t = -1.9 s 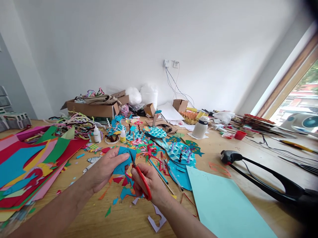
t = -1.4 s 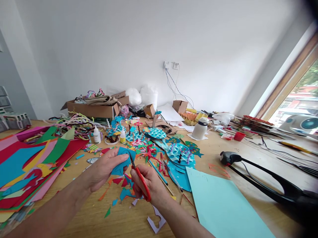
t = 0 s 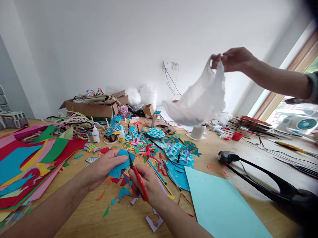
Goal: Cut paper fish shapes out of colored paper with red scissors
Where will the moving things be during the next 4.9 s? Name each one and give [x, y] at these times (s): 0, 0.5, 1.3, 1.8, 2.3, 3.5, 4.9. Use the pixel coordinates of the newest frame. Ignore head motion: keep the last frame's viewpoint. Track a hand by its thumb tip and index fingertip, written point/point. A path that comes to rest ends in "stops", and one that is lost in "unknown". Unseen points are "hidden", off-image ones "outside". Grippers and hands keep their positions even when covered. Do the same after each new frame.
red-handled scissors: [139, 178] [141, 171] [155, 156] [151, 159] [140, 176] stops
small blue paper piece: [122, 161] [118, 163] [135, 157] [131, 158] [119, 146] stops
left hand: [131, 157]/[127, 164] [129, 162]/[123, 166] [132, 153]/[131, 164] [136, 164]/[129, 171] [128, 150]/[124, 157] [129, 150]/[128, 157] [124, 153]/[122, 156]
right hand: [125, 169]/[132, 181] [131, 164]/[135, 174] [143, 157]/[148, 156] [140, 160]/[144, 158] [129, 166]/[133, 177] [123, 169]/[132, 183] [126, 174]/[135, 187]

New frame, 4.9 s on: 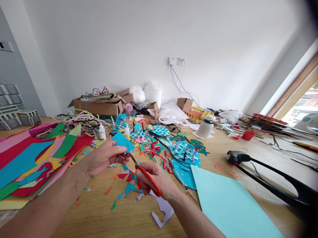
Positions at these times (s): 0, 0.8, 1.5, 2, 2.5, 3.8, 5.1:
red-handled scissors: [146, 173] [143, 179] [142, 180] [142, 181] [144, 171] [144, 175] [144, 175]
small blue paper piece: [123, 142] [122, 148] [121, 150] [121, 150] [121, 144] [123, 143] [127, 147]
left hand: [130, 150]/[128, 152] [127, 157]/[126, 162] [125, 160]/[123, 165] [124, 160]/[120, 164] [126, 151]/[121, 156] [134, 147]/[132, 153] [138, 150]/[135, 155]
right hand: [132, 170]/[141, 184] [129, 178]/[140, 188] [127, 184]/[141, 190] [127, 183]/[142, 189] [132, 173]/[140, 180] [130, 165]/[137, 180] [132, 163]/[137, 177]

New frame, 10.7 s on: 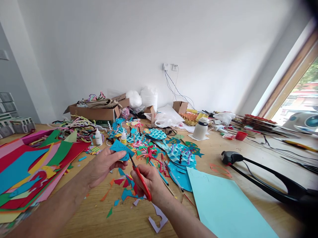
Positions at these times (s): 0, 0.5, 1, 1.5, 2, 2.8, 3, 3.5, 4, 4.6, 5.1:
small blue paper piece: [122, 149] [123, 150] [124, 150] [125, 151] [125, 152] [125, 153] [125, 153] [125, 154] [124, 155] [120, 157] [122, 155]
left hand: [131, 153]/[127, 157] [131, 154]/[129, 159] [131, 153]/[127, 158] [132, 153]/[128, 162] [132, 153]/[130, 162] [132, 155]/[129, 163] [133, 154]/[130, 163] [133, 157]/[130, 166] [132, 157]/[128, 166] [128, 160]/[121, 165] [130, 154]/[125, 160]

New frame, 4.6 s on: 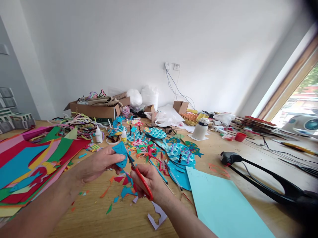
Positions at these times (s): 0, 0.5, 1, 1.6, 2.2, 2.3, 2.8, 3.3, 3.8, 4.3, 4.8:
left hand: [128, 158]/[122, 162] [131, 152]/[126, 158] [131, 153]/[126, 159] [132, 154]/[128, 158] [131, 154]/[127, 160] [131, 155]/[127, 160] [128, 154]/[125, 160] [128, 154]/[125, 160] [128, 155]/[124, 160] [127, 156]/[122, 162] [126, 155]/[121, 161]
right hand: [125, 171]/[135, 183] [127, 170]/[135, 182] [130, 169]/[134, 182] [131, 169]/[134, 182] [130, 170]/[136, 183] [128, 171]/[136, 183] [126, 172]/[135, 184] [131, 172]/[135, 185] [133, 172]/[135, 187] [129, 173]/[136, 188] [130, 175]/[136, 188]

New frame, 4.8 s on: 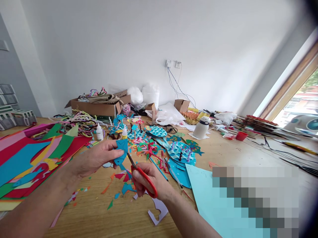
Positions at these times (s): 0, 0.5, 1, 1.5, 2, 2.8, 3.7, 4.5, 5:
small blue paper piece: [121, 151] [121, 151] [120, 151] [120, 151] [120, 152] [116, 155] [125, 149] stops
left hand: [127, 153]/[122, 159] [126, 153]/[120, 159] [126, 152]/[120, 157] [126, 153]/[120, 159] [125, 155]/[114, 162] [122, 159]/[114, 165] [131, 150]/[125, 157] [134, 150]/[128, 159] [132, 151]/[125, 157]
right hand: [131, 172]/[137, 185] [131, 172]/[136, 185] [131, 172]/[137, 186] [130, 173]/[137, 186] [127, 173]/[136, 184] [125, 178]/[136, 187] [133, 167]/[134, 181] stops

